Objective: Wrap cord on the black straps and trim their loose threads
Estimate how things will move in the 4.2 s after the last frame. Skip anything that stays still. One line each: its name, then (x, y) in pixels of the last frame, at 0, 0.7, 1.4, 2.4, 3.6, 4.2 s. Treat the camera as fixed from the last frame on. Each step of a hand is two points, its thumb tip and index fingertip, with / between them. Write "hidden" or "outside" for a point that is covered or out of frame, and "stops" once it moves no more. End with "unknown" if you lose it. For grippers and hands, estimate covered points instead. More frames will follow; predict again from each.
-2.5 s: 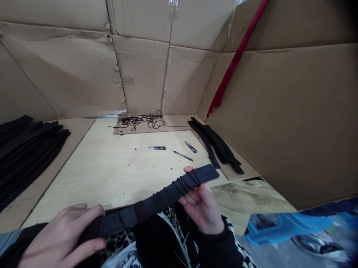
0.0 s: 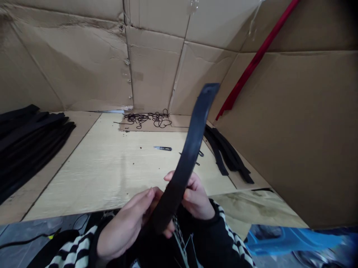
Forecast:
curved black strap: (182, 175) (154, 143) (153, 138) stops
dark wrapping cord: (168, 206) (153, 158) (151, 151) stops
left hand: (155, 186)/(171, 204) (157, 142)/(162, 149) (157, 141)/(156, 148) (154, 138)/(160, 149) (155, 139)/(158, 145) (157, 136)/(157, 143)
right hand: (182, 193)/(165, 176) (158, 135)/(145, 134) (156, 136)/(147, 136) (157, 138)/(147, 136) (156, 137)/(148, 140) (158, 139)/(150, 141)

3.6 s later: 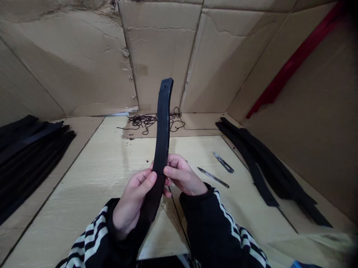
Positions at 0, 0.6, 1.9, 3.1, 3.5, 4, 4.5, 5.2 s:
curved black strap: (159, 165) (161, 166) (140, 177) (160, 267) outside outside outside outside
dark wrapping cord: (155, 194) (156, 195) (163, 188) outside outside outside outside outside
left hand: (161, 171)/(166, 177) (164, 167)/(165, 172) (141, 169)/(143, 178) outside outside outside outside outside
right hand: (162, 170)/(150, 170) (164, 174)/(153, 171) (172, 184)/(169, 170) outside outside outside outside outside

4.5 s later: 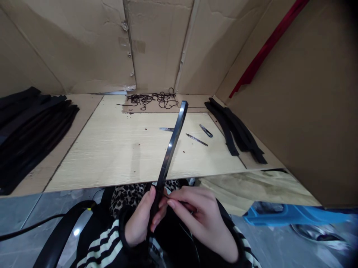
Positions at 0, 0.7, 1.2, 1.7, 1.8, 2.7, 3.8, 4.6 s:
curved black strap: (162, 181) (163, 179) (167, 178) (168, 170) (170, 169) (182, 176) (187, 178) (193, 188)
dark wrapping cord: (165, 197) (157, 203) (160, 200) (164, 199) (164, 198) (173, 195) (175, 194) (178, 206)
left hand: (152, 184)/(162, 207) (151, 185)/(152, 220) (156, 181)/(165, 196) (160, 179)/(172, 196) (161, 181)/(166, 188) (168, 186)/(170, 195) (168, 202)/(164, 203) (169, 237)/(160, 232)
right hand: (168, 200)/(166, 204) (162, 194)/(155, 193) (166, 186)/(163, 193) (161, 175)/(176, 190) (162, 176)/(174, 190) (174, 161)/(176, 170) (180, 162)/(180, 167) (187, 168)/(188, 172)

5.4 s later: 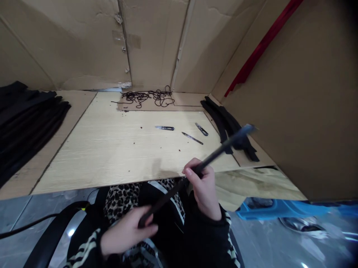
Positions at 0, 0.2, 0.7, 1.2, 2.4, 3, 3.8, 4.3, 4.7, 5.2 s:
curved black strap: (183, 182) (186, 191) (176, 187) (178, 190) (171, 191) (168, 191) (168, 192) (166, 191) (160, 186) (163, 189)
dark wrapping cord: (167, 198) (170, 208) (163, 200) (165, 202) (159, 203) (159, 198) (158, 201) (158, 198) (160, 186) (163, 189)
left hand: (156, 228)/(147, 226) (155, 236)/(147, 233) (151, 226)/(148, 230) unknown
right hand: (183, 167)/(185, 173) (182, 165)/(183, 171) (185, 162)/(187, 169) (182, 164)/(182, 165) (188, 162)/(186, 168) (182, 158)/(182, 162) (178, 164)/(180, 171) (191, 158)/(186, 168) (196, 160)/(188, 164) (198, 156)/(194, 162)

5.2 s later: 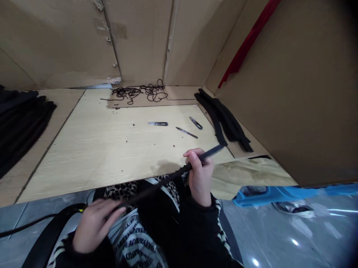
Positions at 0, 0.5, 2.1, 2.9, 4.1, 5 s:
curved black strap: (157, 187) (154, 181) (157, 195) (150, 188) (167, 186) (172, 180)
dark wrapping cord: (157, 187) (154, 181) (157, 195) (150, 188) (153, 199) (161, 193)
left hand: (123, 209)/(121, 209) (113, 205)/(116, 197) (121, 220)/(125, 207) (120, 214)/(120, 236) (131, 216)/(143, 233) (168, 188)/(169, 196)
right hand: (190, 151)/(187, 157) (198, 151)/(197, 157) (196, 150)/(194, 151) (201, 160)/(186, 152) (174, 188)/(162, 177) (171, 191)/(167, 186)

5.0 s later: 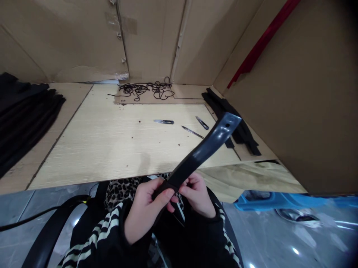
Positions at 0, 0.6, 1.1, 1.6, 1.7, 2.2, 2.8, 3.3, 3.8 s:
curved black strap: (178, 177) (173, 173) (169, 172) (168, 172) (168, 173) (175, 176) (199, 181) (223, 185) (211, 169)
dark wrapping cord: (167, 189) (173, 189) (176, 195) (178, 197) (178, 198) (163, 189) (183, 194) (201, 199) (192, 186)
left hand: (174, 185)/(174, 193) (171, 183)/(161, 191) (168, 181)/(160, 189) (163, 177)/(164, 185) (164, 178)/(162, 184) (173, 185)/(167, 188) (159, 210)/(168, 214) (173, 212)/(175, 229) (170, 206)/(182, 217)
right hand: (177, 188)/(173, 183) (178, 192)/(178, 195) (183, 196)/(183, 201) (187, 200)/(186, 206) (186, 200)/(186, 207) (163, 191)/(157, 174) (214, 169)/(200, 168) (242, 170)/(219, 178) (218, 154)/(216, 166)

